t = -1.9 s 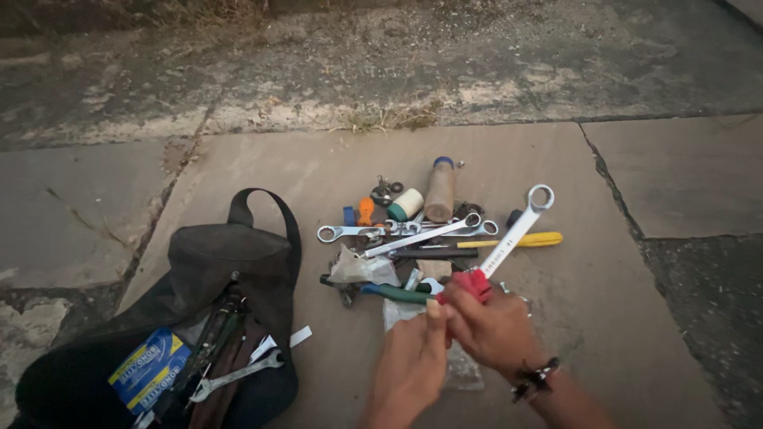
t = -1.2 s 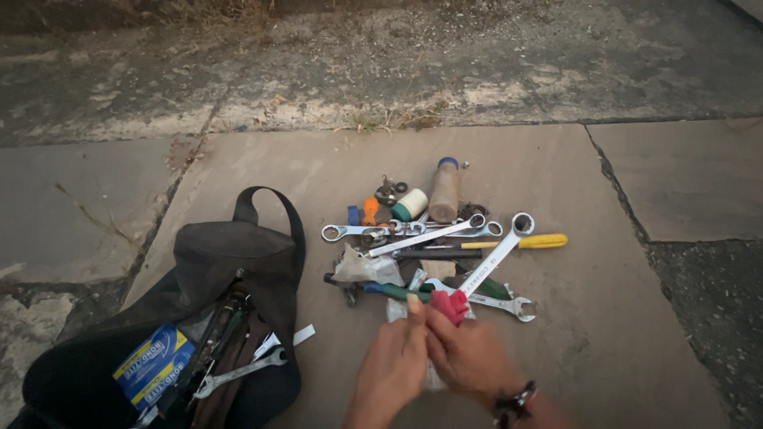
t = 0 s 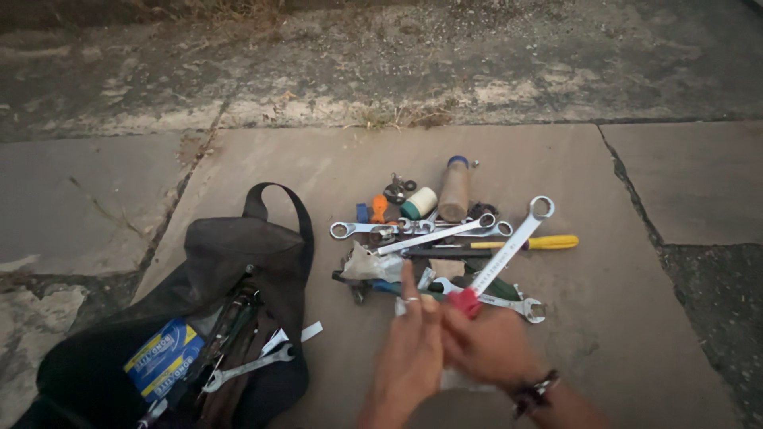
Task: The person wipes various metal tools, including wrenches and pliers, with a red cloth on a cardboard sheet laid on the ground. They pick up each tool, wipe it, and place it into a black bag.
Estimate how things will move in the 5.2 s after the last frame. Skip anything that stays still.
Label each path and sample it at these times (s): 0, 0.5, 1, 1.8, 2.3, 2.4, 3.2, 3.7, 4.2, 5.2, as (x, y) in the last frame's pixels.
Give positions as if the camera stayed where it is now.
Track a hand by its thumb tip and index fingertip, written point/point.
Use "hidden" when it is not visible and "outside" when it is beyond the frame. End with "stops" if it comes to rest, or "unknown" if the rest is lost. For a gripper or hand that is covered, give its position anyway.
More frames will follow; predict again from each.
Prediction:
red cloth: (464, 303) (521, 266) (495, 270) (491, 294) (488, 294) (490, 284) (479, 307) (472, 330) (478, 312) (471, 302)
long silver double ring spanner: (479, 286) (456, 313) (422, 340) (387, 338) (396, 339) (387, 338) (387, 337) (362, 333) (388, 333) (378, 325)
left hand: (426, 295)/(395, 262) (436, 301)/(432, 312) (483, 310)/(443, 332) (449, 317)/(416, 334) (452, 312)/(423, 332) (446, 310)/(416, 327) (448, 312)/(413, 331) (429, 329)/(396, 335) (446, 312)/(417, 317) (431, 304)/(407, 310)
right hand: (439, 332)/(439, 307) (493, 276)/(497, 269) (480, 281)/(484, 257) (493, 287)/(493, 263) (493, 274)/(503, 270) (486, 277)/(510, 249) (488, 280)/(475, 294) (466, 321)/(473, 309) (493, 281)/(476, 293) (481, 277)/(470, 276)

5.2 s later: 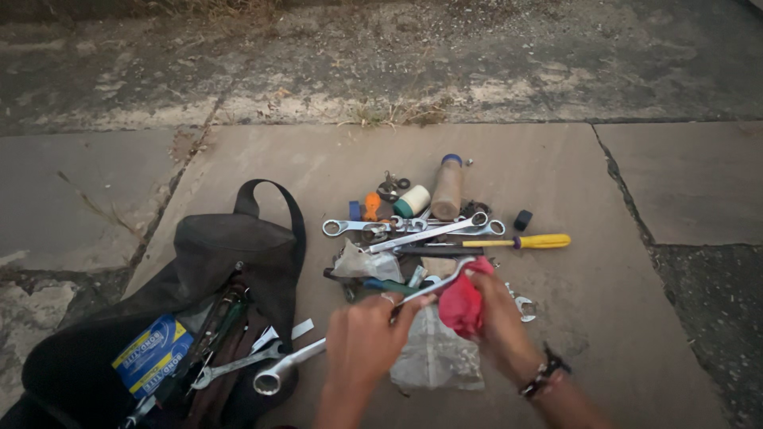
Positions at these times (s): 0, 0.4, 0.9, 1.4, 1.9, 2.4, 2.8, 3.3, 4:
red cloth: (463, 302) (492, 277) (493, 301) (515, 311) (511, 316) (501, 250) (516, 253) (544, 229) (542, 235)
long silver double ring spanner: (370, 324) (363, 326) (393, 337) (393, 326) (388, 326) (408, 326) (431, 339) (450, 315) (465, 315)
left hand: (422, 303)/(398, 309) (406, 294)/(391, 295) (453, 318)/(424, 330) (445, 317)/(421, 323) (443, 321)/(422, 320) (415, 284)/(433, 317) (462, 319)/(458, 332) (449, 314)/(441, 332) (485, 334)/(447, 340)
right hand: (472, 276)/(462, 276) (510, 262)/(494, 240) (505, 247)/(481, 275) (491, 266)/(477, 296) (489, 270)/(489, 299) (491, 262)/(485, 240) (504, 256)/(507, 258) (508, 252)/(513, 230) (541, 233)/(541, 228)

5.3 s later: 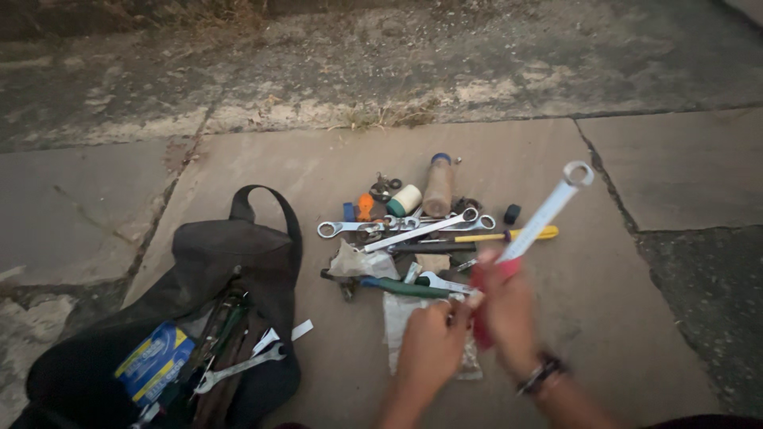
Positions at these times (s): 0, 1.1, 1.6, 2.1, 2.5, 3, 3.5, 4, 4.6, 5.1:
red cloth: (489, 292) (485, 307) (497, 299) (491, 311) (496, 313) (500, 311) (530, 281) (480, 300) (475, 322) (444, 257)
long silver double ring spanner: (510, 255) (407, 297) (257, 346) (202, 367) (212, 344) (194, 375) (221, 339) stops
silver open-ended wrench: (459, 288) (459, 288) (459, 288) (459, 288) (459, 288) (459, 288) (476, 297) (453, 288) (432, 272) (428, 280)
left hand: (472, 300)/(461, 322) (393, 299)/(383, 276) (241, 372)/(224, 375) (202, 378)/(185, 398) (238, 322)/(217, 322) (259, 310)/(249, 296) (431, 296)/(431, 276) (449, 297)/(439, 275) (436, 271)/(456, 277) (410, 271)/(457, 260)
right hand: (489, 258)/(479, 269) (473, 321)/(472, 308) (467, 290)/(464, 289) (464, 299)/(460, 297) (469, 299)/(467, 298) (470, 295)/(471, 295) (514, 271)/(510, 254) (480, 302)/(482, 291) (441, 310)/(432, 283) (442, 280)/(449, 236)

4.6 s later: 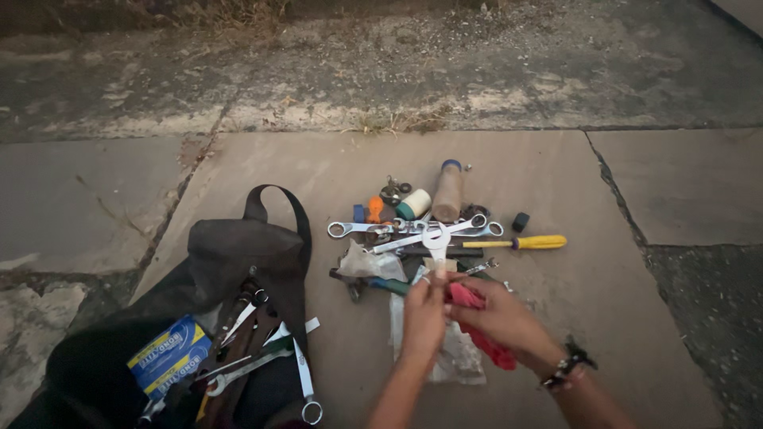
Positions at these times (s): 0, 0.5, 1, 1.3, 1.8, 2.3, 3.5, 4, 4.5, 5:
red cloth: (479, 322) (453, 257) (498, 256) (518, 236) (500, 273) (539, 266) (521, 279) (554, 283) (505, 262) (523, 262)
silver open-ended wrench: (440, 272) (441, 279) (507, 286) (523, 279) (500, 310) (495, 298) (492, 293) (500, 301) (489, 313) (513, 307)
left hand: (441, 271)/(461, 278) (421, 270)/(465, 261) (509, 290)/(489, 317) (516, 286)/(499, 311) (490, 307)/(474, 331) (496, 326)/(467, 308) (466, 299)/(481, 343) (486, 324)/(465, 339) (444, 288)/(480, 338) (478, 304)/(501, 350)
right hand: (446, 309)/(437, 283) (451, 280)/(460, 237) (507, 237)/(512, 248) (529, 221)/(533, 228) (515, 254)/(519, 257) (535, 226)/(526, 256) (528, 244)/(512, 228) (529, 256)/(507, 255) (510, 253)/(519, 217) (516, 247)/(573, 217)

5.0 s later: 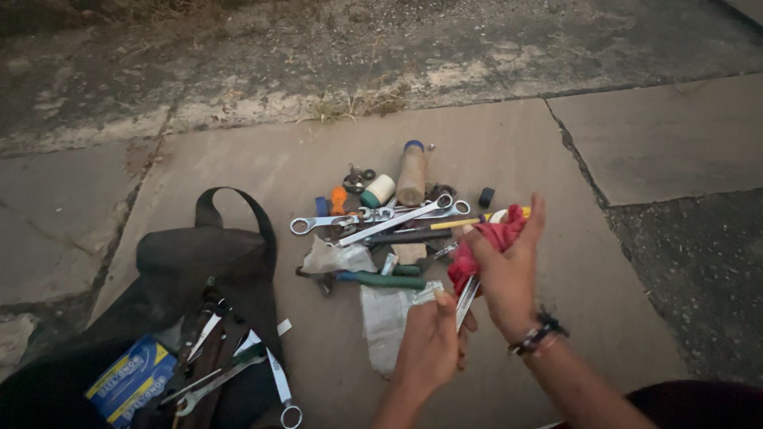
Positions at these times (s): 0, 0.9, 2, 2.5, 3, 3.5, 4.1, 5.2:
red cloth: (483, 244) (459, 261) (413, 266) (429, 266) (462, 249) (436, 239) (504, 228) (496, 266)
silver open-ended wrench: (470, 292) (450, 255) (453, 274) (417, 266) (429, 283) (424, 284) (427, 273) (447, 287)
left hand: (438, 292)/(468, 334) (427, 277)/(427, 308) (379, 264)/(392, 278) (409, 270)/(388, 250) (417, 289)/(399, 286) (416, 290)/(396, 289) (414, 292)/(400, 284) (434, 305)/(416, 320)
right hand: (474, 230)/(529, 195) (449, 244)/(448, 242) (433, 274)/(428, 255) (451, 272)/(440, 249) (457, 269)/(456, 253) (442, 239)/(450, 240) (520, 192)/(493, 208) (476, 248)/(463, 252)

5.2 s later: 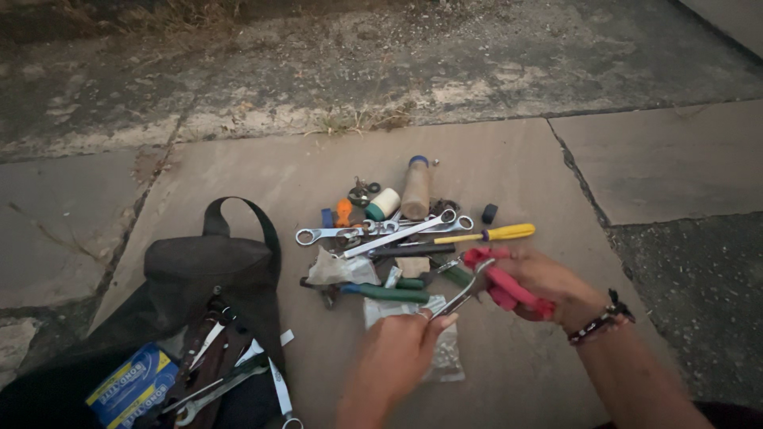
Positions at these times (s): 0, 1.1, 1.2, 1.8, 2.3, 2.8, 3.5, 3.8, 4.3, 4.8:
red cloth: (505, 281) (482, 244) (497, 237) (550, 226) (456, 267) (441, 286) (439, 289) (442, 275) (429, 274) (418, 280)
silver open-ended wrench: (457, 300) (465, 305) (473, 304) (467, 292) (458, 307) (469, 293) (423, 296) (428, 290) (426, 288) (435, 287)
left hand: (445, 318)/(426, 333) (460, 320)/(441, 338) (469, 321)/(445, 344) (426, 293)/(443, 331) (418, 310)/(437, 329) (424, 305)/(432, 317) (379, 279)/(396, 318) (380, 282)/(394, 313) (380, 280)/(396, 310) (389, 286)/(399, 316)
right hand: (486, 263)/(472, 266) (471, 243)/(483, 230) (487, 237)/(489, 242) (556, 197)/(551, 204) (455, 263)/(455, 252) (433, 310)/(434, 291) (450, 298)/(424, 274) (453, 292)/(431, 263) (432, 302)/(413, 266) (415, 319)/(402, 293)

